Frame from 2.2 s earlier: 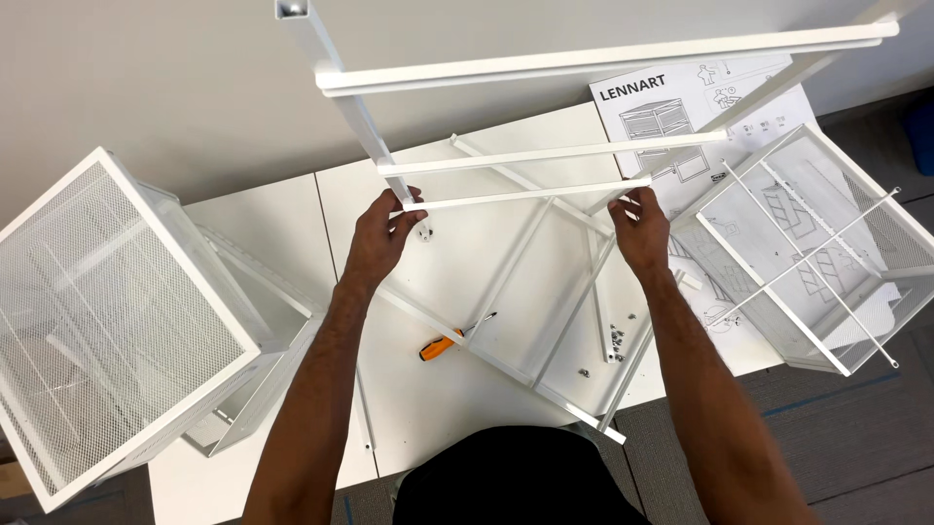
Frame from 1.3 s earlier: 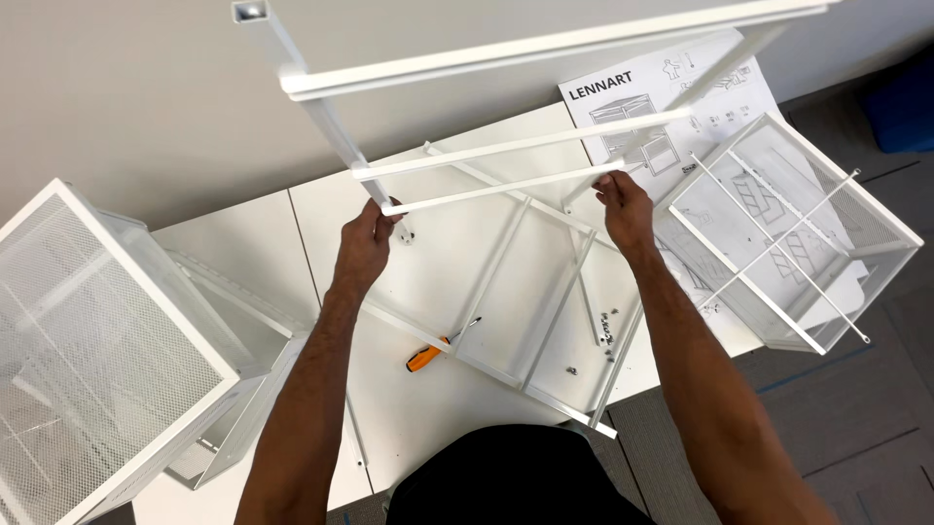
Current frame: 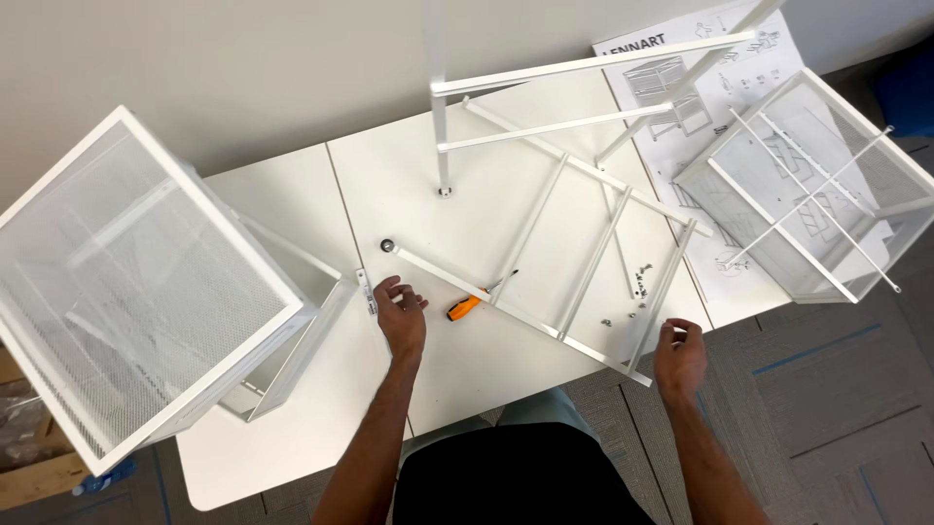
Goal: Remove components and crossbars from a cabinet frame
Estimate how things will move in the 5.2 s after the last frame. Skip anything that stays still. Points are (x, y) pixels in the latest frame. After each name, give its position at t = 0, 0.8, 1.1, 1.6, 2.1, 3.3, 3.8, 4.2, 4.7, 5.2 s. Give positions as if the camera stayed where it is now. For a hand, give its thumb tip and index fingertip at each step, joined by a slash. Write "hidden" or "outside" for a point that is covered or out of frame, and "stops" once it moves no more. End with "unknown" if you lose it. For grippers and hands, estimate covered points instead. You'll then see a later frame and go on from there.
white ladder-like side frame: (584, 80) (584, 80) (584, 80) (584, 80) (584, 80) (584, 80) (584, 80) (579, 44) (569, 61) (541, 39)
plain white crossbar: (616, 233) (616, 233) (616, 233) (616, 233) (616, 233) (616, 233) (616, 233) (616, 233) (616, 233) (610, 182)
small black caster wheel: (444, 191) (444, 191) (444, 191) (444, 191) (444, 191) (444, 191) (444, 191) (444, 191) (441, 193) (430, 176)
left hand: (406, 291)/(395, 280) (389, 248)/(389, 250) (388, 246)/(390, 248) (385, 248)/(387, 248) (382, 248)/(387, 249) (383, 238)/(383, 249) (409, 209)/(386, 196) (448, 122)/(436, 93) (439, 131)/(436, 128) (421, 119)/(416, 120)
right hand: (668, 327)/(671, 324) (398, 252)/(402, 261) (400, 253)/(402, 276) (394, 249)/(407, 279) (397, 257)/(406, 279) (469, 246)/(463, 230) (664, 276)/(686, 265) (668, 74)/(683, 47) (624, 197)/(626, 186) (625, 193)/(625, 184)

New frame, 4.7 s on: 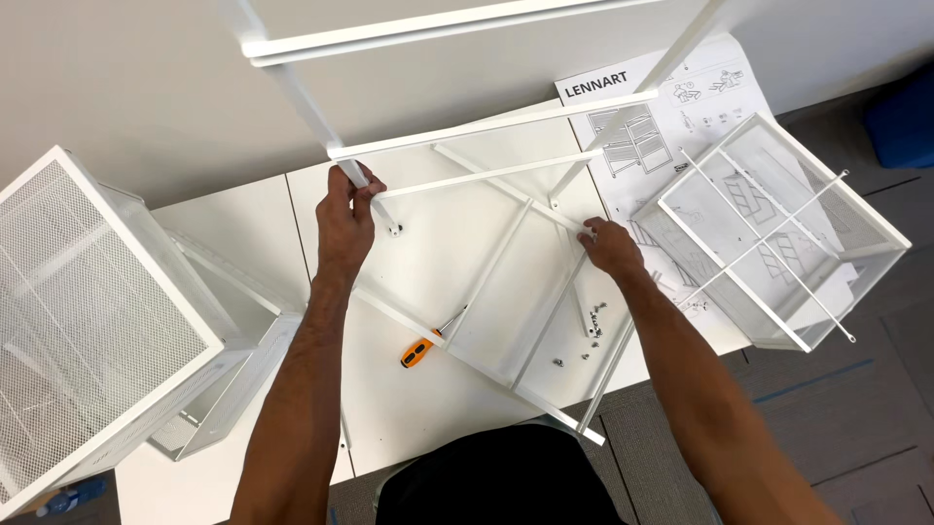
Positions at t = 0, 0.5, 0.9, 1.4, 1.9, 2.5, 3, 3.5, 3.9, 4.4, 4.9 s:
white ladder-like side frame: (489, 120) (460, 98) (443, 94) (412, 51) (341, 26) (343, 131) (401, 201) (468, 189) (492, 210) (512, 221) (491, 217)
plain white crossbar: (572, 270) (563, 223) (550, 201) (549, 158) (585, 145) (589, 226) (599, 276) (648, 364) (665, 368) (717, 386) (689, 359)
small black caster wheel: (395, 230) (384, 214) (369, 196) (360, 187) (375, 198) (392, 265) (393, 315) (425, 362) (430, 387) (454, 407) hidden
left hand: (369, 181)/(365, 178) (348, 171)/(343, 172) (326, 159)/(323, 160) (312, 151)/(308, 157) (295, 176)/(281, 172) (302, 248)/(290, 246) (319, 250)/(307, 234) (374, 308)/(376, 273) (388, 302)/(411, 306) (415, 313)/(433, 307) (419, 369)/(441, 363)
right hand: (583, 237)/(587, 225) (582, 233)/(583, 224) (582, 233)/(584, 223) (582, 237)/(585, 224) (587, 239)/(593, 239) (630, 220)/(597, 231) (594, 290)/(588, 292) (634, 370)/(624, 365) (657, 383)/(639, 359) (633, 285)/(628, 301) (608, 282)/(603, 301)

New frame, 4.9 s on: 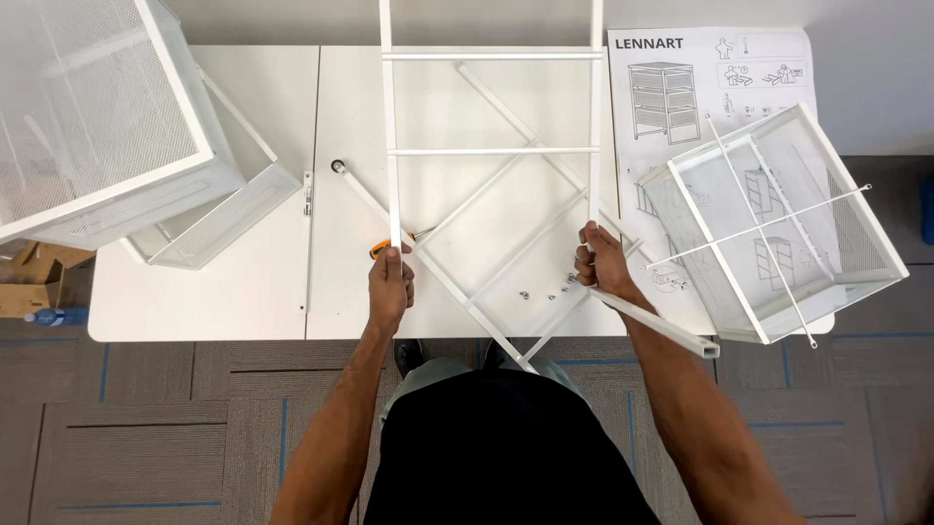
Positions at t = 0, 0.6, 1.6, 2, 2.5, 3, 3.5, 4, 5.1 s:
white ladder-like side frame: (493, 109) (482, 136) (471, 154) (467, 160) (472, 161) (474, 164) (477, 164) (493, 167) (469, 161)
plain white crossbar: (649, 321) (639, 272) (630, 258) (609, 266) stops
small black caster wheel: hidden hidden (414, 313) (411, 312) (406, 312) (405, 330) (405, 334) (415, 335) (501, 318)
left hand: (388, 247)/(411, 251) (392, 256)/(412, 263) (403, 268)/(421, 272) (400, 256)/(414, 260) (402, 248)/(417, 260) (403, 252)/(420, 264) (405, 253)/(420, 263) (423, 259)/(433, 261) (405, 252)/(398, 256)
right hand: (592, 220)/(582, 238) (577, 220)/(569, 238) (649, 274)/(617, 257) (439, 318)/(437, 309) (405, 298)/(397, 310) (401, 307)/(398, 318) (409, 312)/(400, 324) (416, 321)/(407, 331) (498, 315)/(509, 310)

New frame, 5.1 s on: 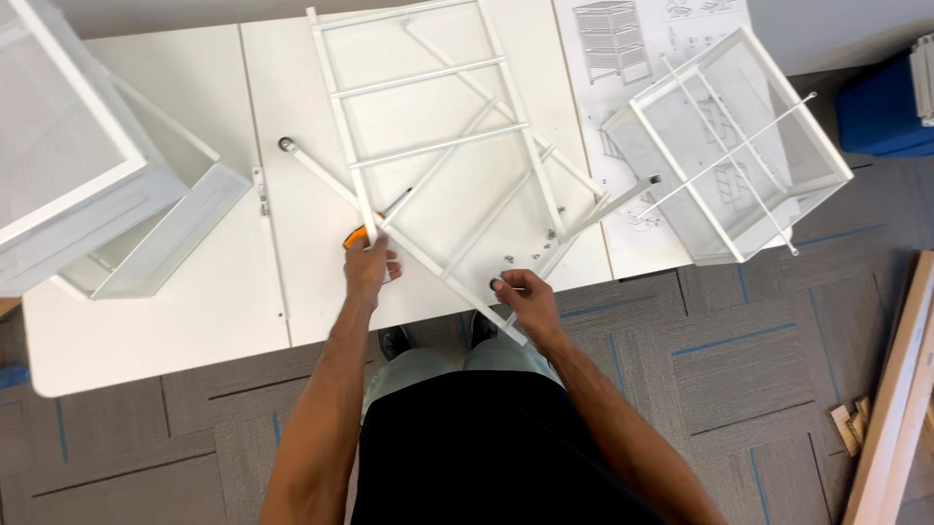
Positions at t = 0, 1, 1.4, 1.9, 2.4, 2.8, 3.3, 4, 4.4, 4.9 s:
white ladder-like side frame: (435, 128) (448, 122) (446, 120) (440, 122) (437, 111) (434, 85) (443, 74) (443, 80) (437, 83) (446, 108)
plain white crossbar: (607, 211) (635, 198) (624, 198) (619, 203) (640, 239) (657, 281) (639, 290) (643, 294) (638, 288) (635, 289)
left hand: (384, 235)/(376, 241) (372, 231)/(383, 238) (421, 230)/(407, 207) (372, 195)/(351, 185) (366, 203)/(353, 195) (340, 179)/(364, 184) (339, 194)/(363, 224) (343, 204)/(366, 228) (334, 212)/(360, 235) (341, 235)/(363, 246)
right hand: (493, 282)/(502, 276) (597, 232)/(590, 203) (568, 241)/(568, 214) (571, 208)/(569, 228) (578, 235)/(572, 237) (593, 228)/(585, 222) (585, 201)/(570, 223) (575, 199)/(568, 214) (582, 196)/(566, 199) (581, 195)/(559, 211)

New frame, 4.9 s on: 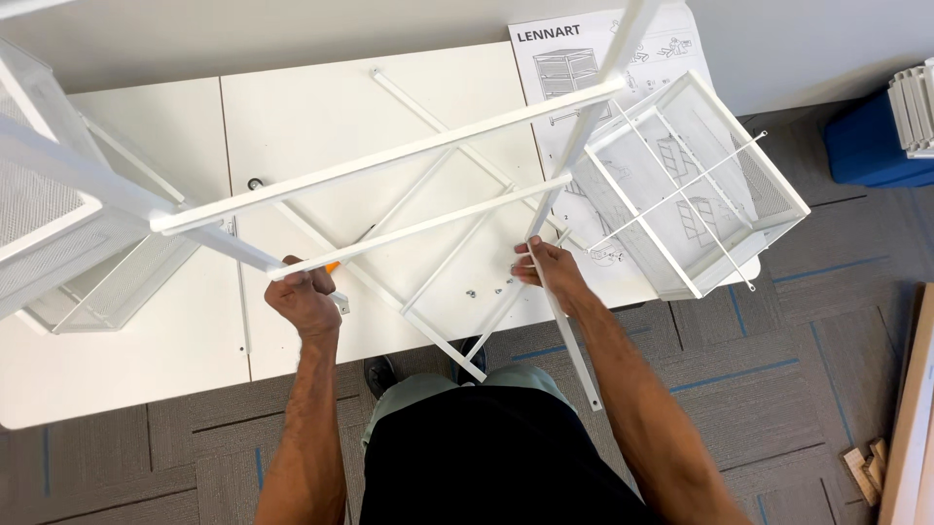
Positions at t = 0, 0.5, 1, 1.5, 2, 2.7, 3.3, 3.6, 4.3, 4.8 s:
white ladder-like side frame: (394, 153) (392, 135) (388, 167) (397, 210) (407, 210) (404, 207) (391, 198) (376, 195) (350, 200) (347, 194)
white ladder-like side frame with caster: (428, 223) (428, 223) (428, 223) (428, 223) (428, 223) (406, 225) (403, 215) (381, 216) (342, 219) (338, 210)
plain white crossbar: (565, 328) (569, 335) (586, 266) (592, 269) (587, 268) (568, 260) (547, 262) (522, 283) (475, 336) (471, 325)
left hand: (286, 273)/(313, 284) (291, 269)/(321, 281) (321, 274)/(354, 296) (364, 298)/(376, 315) (381, 292)/(390, 304) (379, 297)/(373, 296) (347, 279)/(334, 271) (305, 268)/(287, 261) (272, 258)/(259, 250) (277, 255)/(254, 239)
right hand: (532, 233)/(515, 248) (519, 245)/(530, 252) (526, 205)/(536, 202) (526, 225)/(534, 213) (529, 228)/(535, 217) (523, 231)/(529, 224) (511, 228)/(525, 222) (485, 246)/(502, 242) (436, 269)/(457, 267) (435, 256)/(453, 255)

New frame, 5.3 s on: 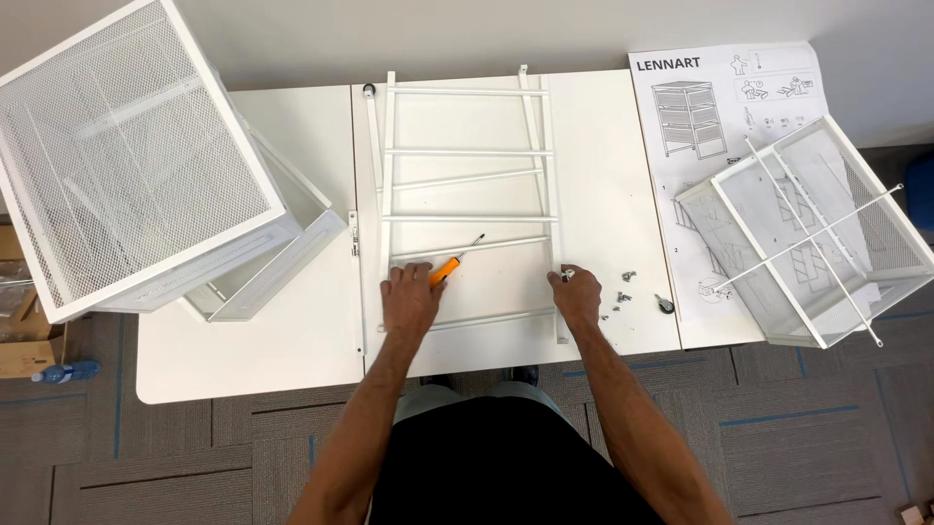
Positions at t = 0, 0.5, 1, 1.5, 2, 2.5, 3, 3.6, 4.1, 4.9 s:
plain white crossbar: (579, 328) (582, 329) (580, 342) (505, 301) (468, 250) (467, 268) (488, 266) (601, 244) (607, 234) (605, 230)
white crossbar with label: (358, 284) (358, 284) (358, 284) (358, 284) (358, 284) (357, 280) (359, 265) (593, 253) (587, 239) (589, 234)
orange-handled screwdriver: (444, 270) (459, 297) (330, 305) (333, 296) stops
left hand: (440, 285)/(429, 269) (453, 313)/(445, 301) (338, 318)/(323, 312) (353, 310)/(349, 297) (465, 287)/(476, 298) (370, 294)/(363, 296) (362, 289)/(354, 290) (597, 271)/(582, 251) (593, 259)/(578, 251) (488, 289)/(478, 276)
right hand: (552, 276)/(564, 270) (553, 277)/(565, 269) (548, 247)/(566, 244) (534, 222)/(532, 198) (463, 265)/(464, 253) (463, 277)/(464, 266) (484, 274)/(484, 263) (590, 242)/(591, 246) (602, 232)/(606, 231) (670, 301)/(672, 286)

